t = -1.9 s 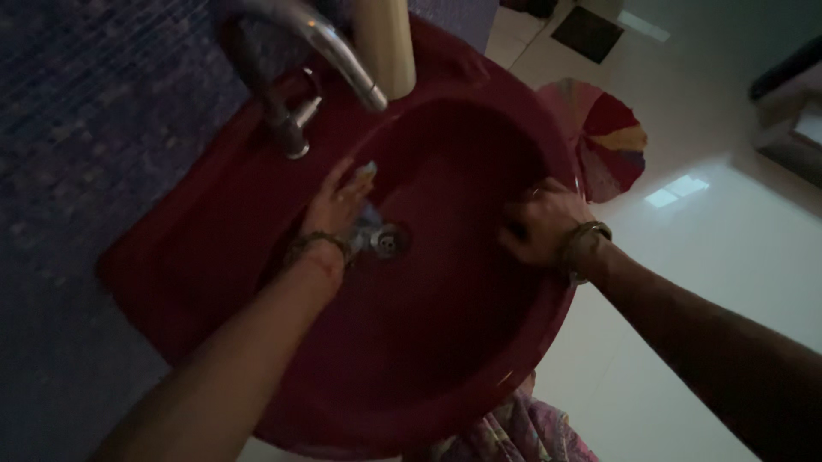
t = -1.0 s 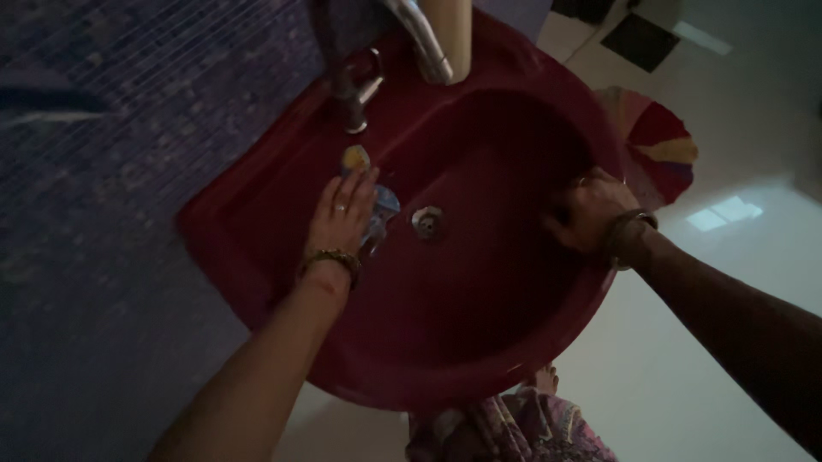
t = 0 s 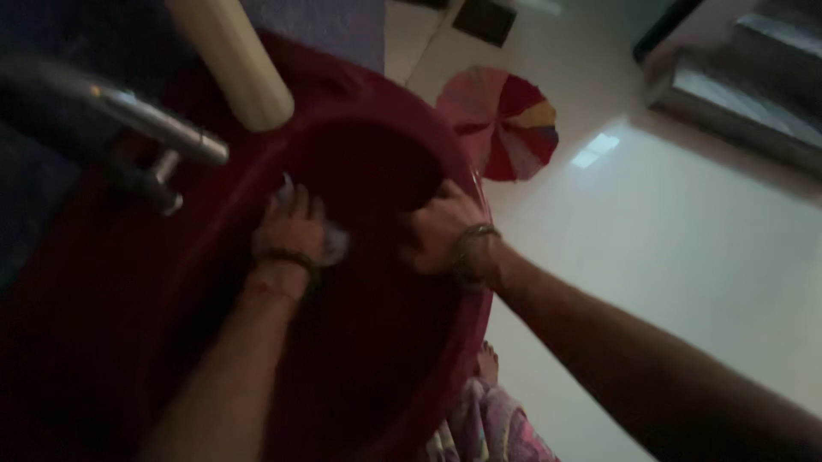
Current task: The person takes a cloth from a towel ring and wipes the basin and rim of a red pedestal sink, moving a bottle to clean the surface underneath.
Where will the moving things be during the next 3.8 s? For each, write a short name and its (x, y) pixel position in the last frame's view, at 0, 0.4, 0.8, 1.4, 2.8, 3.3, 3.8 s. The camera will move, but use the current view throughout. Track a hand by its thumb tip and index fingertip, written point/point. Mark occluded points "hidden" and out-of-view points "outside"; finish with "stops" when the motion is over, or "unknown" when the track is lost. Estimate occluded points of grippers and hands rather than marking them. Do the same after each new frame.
blue patterned cloth: (319, 231) (366, 216) (344, 225) (335, 206) (367, 250) (354, 363) (294, 303)
left hand: (317, 237)/(315, 190) (335, 221)/(312, 199) (338, 241)/(335, 230) (329, 211)/(326, 205) (386, 303)/(380, 297) (336, 374)/(330, 373) (278, 267)/(283, 271)
right hand: (409, 253)/(415, 233) (381, 218)/(370, 180) (358, 265)/(338, 225) (373, 261)/(349, 225) (384, 293)/(350, 267) (370, 370)/(378, 357) (303, 319)/(295, 275)

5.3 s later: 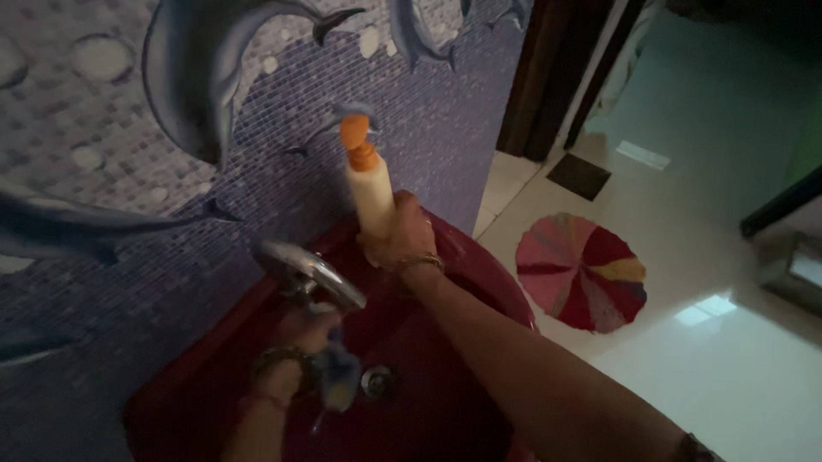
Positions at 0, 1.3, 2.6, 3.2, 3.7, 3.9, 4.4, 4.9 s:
blue patterned cloth: (337, 372) (389, 412) (268, 396) (288, 405) (330, 450) (353, 391) (412, 337) (359, 258)
cream bottle with orange pump: (372, 199) (396, 315) (188, 329) (201, 339) (221, 343) (227, 348) stops
left hand: (338, 311)/(330, 309) (374, 371)/(375, 323) (235, 359)/(226, 345) (250, 366)/(236, 350) (301, 391)/(310, 399) (331, 369)/(340, 377) (385, 312)/(377, 307) (365, 278)/(354, 253)
right hand: (362, 239)/(396, 205) (384, 344)/(415, 294) (191, 371)/(237, 311) (196, 387)/(246, 322) (260, 380)/(287, 357) (313, 358)/(331, 349) (397, 315)/(403, 298) (373, 287)/(358, 263)

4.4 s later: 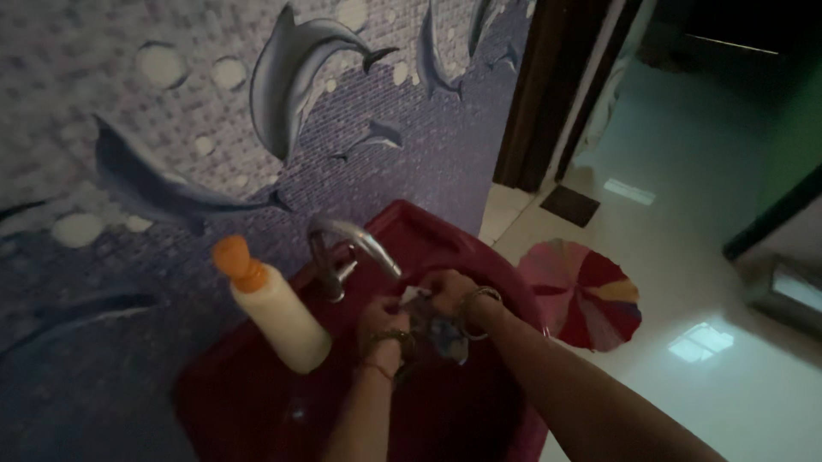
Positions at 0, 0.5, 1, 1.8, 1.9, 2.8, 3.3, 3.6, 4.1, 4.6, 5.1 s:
blue patterned cloth: (432, 327) (383, 260) (395, 250) (403, 236) (401, 237) hidden hidden (408, 237) (413, 242) (433, 258) (405, 260)
left hand: (409, 303)/(400, 301) (390, 275)/(380, 254) (377, 283)/(375, 289) (394, 280)/(389, 269) (395, 281)/(389, 266) (457, 264)/(453, 241) (409, 246)/(395, 244) (429, 238)/(402, 244) (409, 229)/(403, 237) (376, 205)/(388, 196) (380, 251)/(351, 212)
right hand: (419, 306)/(422, 294) (395, 285)/(381, 266) (408, 279)/(400, 258) (414, 269)/(400, 239) (423, 278)/(401, 245) (404, 265)/(407, 251) (387, 309)/(383, 280) (382, 263)/(388, 243) (406, 282)/(400, 239) (431, 275)/(435, 264) (411, 302)/(397, 260)

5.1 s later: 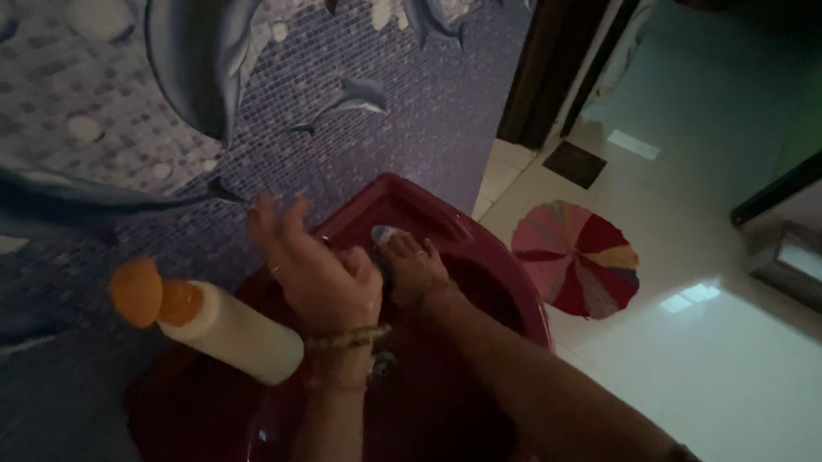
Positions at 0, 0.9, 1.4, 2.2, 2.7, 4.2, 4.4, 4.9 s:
blue patterned cloth: (385, 239) (392, 265) (375, 261) (330, 227) (380, 196) (410, 222) (427, 229) (395, 215)
left hand: (344, 248)/(302, 202) (331, 261)/(329, 231) (333, 269)/(333, 234) (337, 262)/(333, 239) (335, 269)/(334, 239) (330, 277)/(331, 246) stops
right hand: (392, 287)/(377, 239) (341, 301)/(337, 246) (374, 276)/(382, 270) (331, 264)/(328, 246) (383, 215)/(381, 206) (422, 236)/(435, 216) (441, 244)/(452, 230) (397, 235)/(424, 195)

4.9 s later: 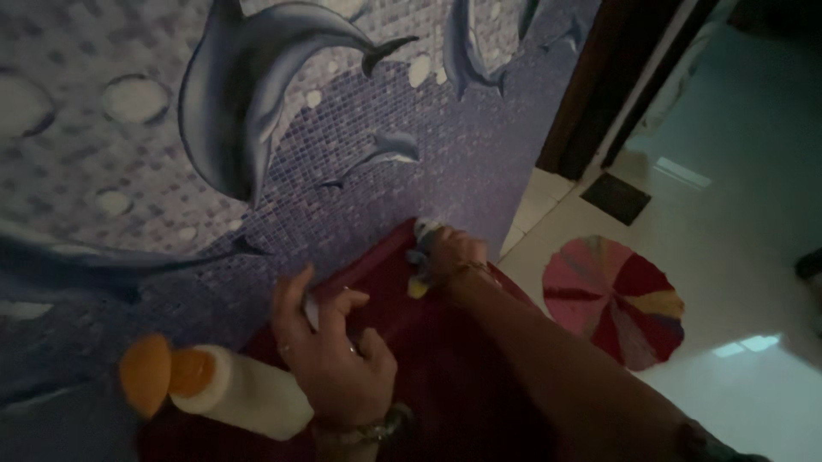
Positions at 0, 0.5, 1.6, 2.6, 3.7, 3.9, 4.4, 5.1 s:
blue patterned cloth: (423, 253) (421, 252) (514, 335) (463, 294) (420, 226) (420, 226) (424, 233) (487, 275)
left hand: (354, 333)/(355, 303) (353, 328)/(354, 300) (347, 318)/(352, 297) (344, 329)/(347, 302) (355, 329)/(348, 306) (352, 329)/(349, 304) (353, 331)/(350, 306) (345, 323)/(347, 305)
right hand: (423, 274)/(454, 234) (427, 268)/(447, 238) (510, 366)/(528, 326) (470, 302)/(481, 260) (420, 244)/(435, 212) (410, 239)/(428, 218) (428, 251)/(435, 220) (478, 288)/(497, 264)

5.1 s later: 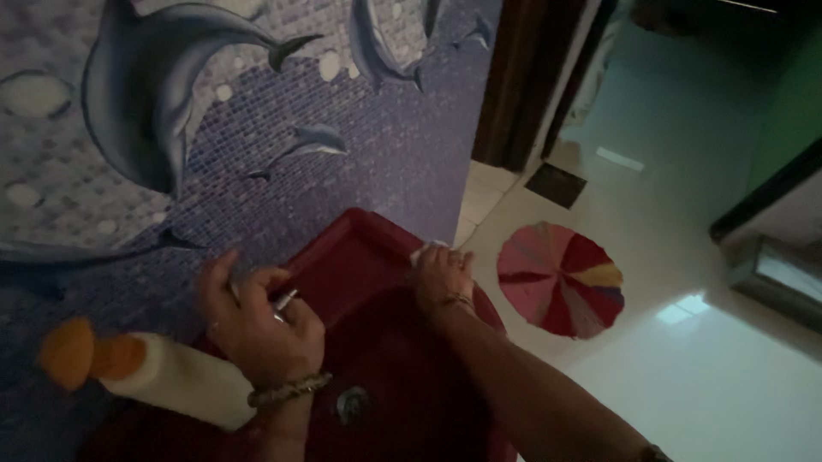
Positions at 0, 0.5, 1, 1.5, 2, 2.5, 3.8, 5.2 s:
blue patterned cloth: (426, 255) (477, 307) (500, 332) (451, 409) (388, 434) (413, 303) (347, 332) hidden
left hand: (277, 297)/(276, 279) (276, 293)/(275, 282) (274, 294)/(273, 282) (272, 291)/(267, 278) (274, 295)/(270, 282) (268, 298)/(264, 284) (267, 321)/(226, 293) unknown
right hand: (419, 268)/(435, 245) (472, 326)/(491, 298) (471, 374)/(484, 327) (433, 451)/(435, 411) (384, 415)/(384, 416) (413, 317)/(426, 267) (305, 304)/(296, 295) unknown

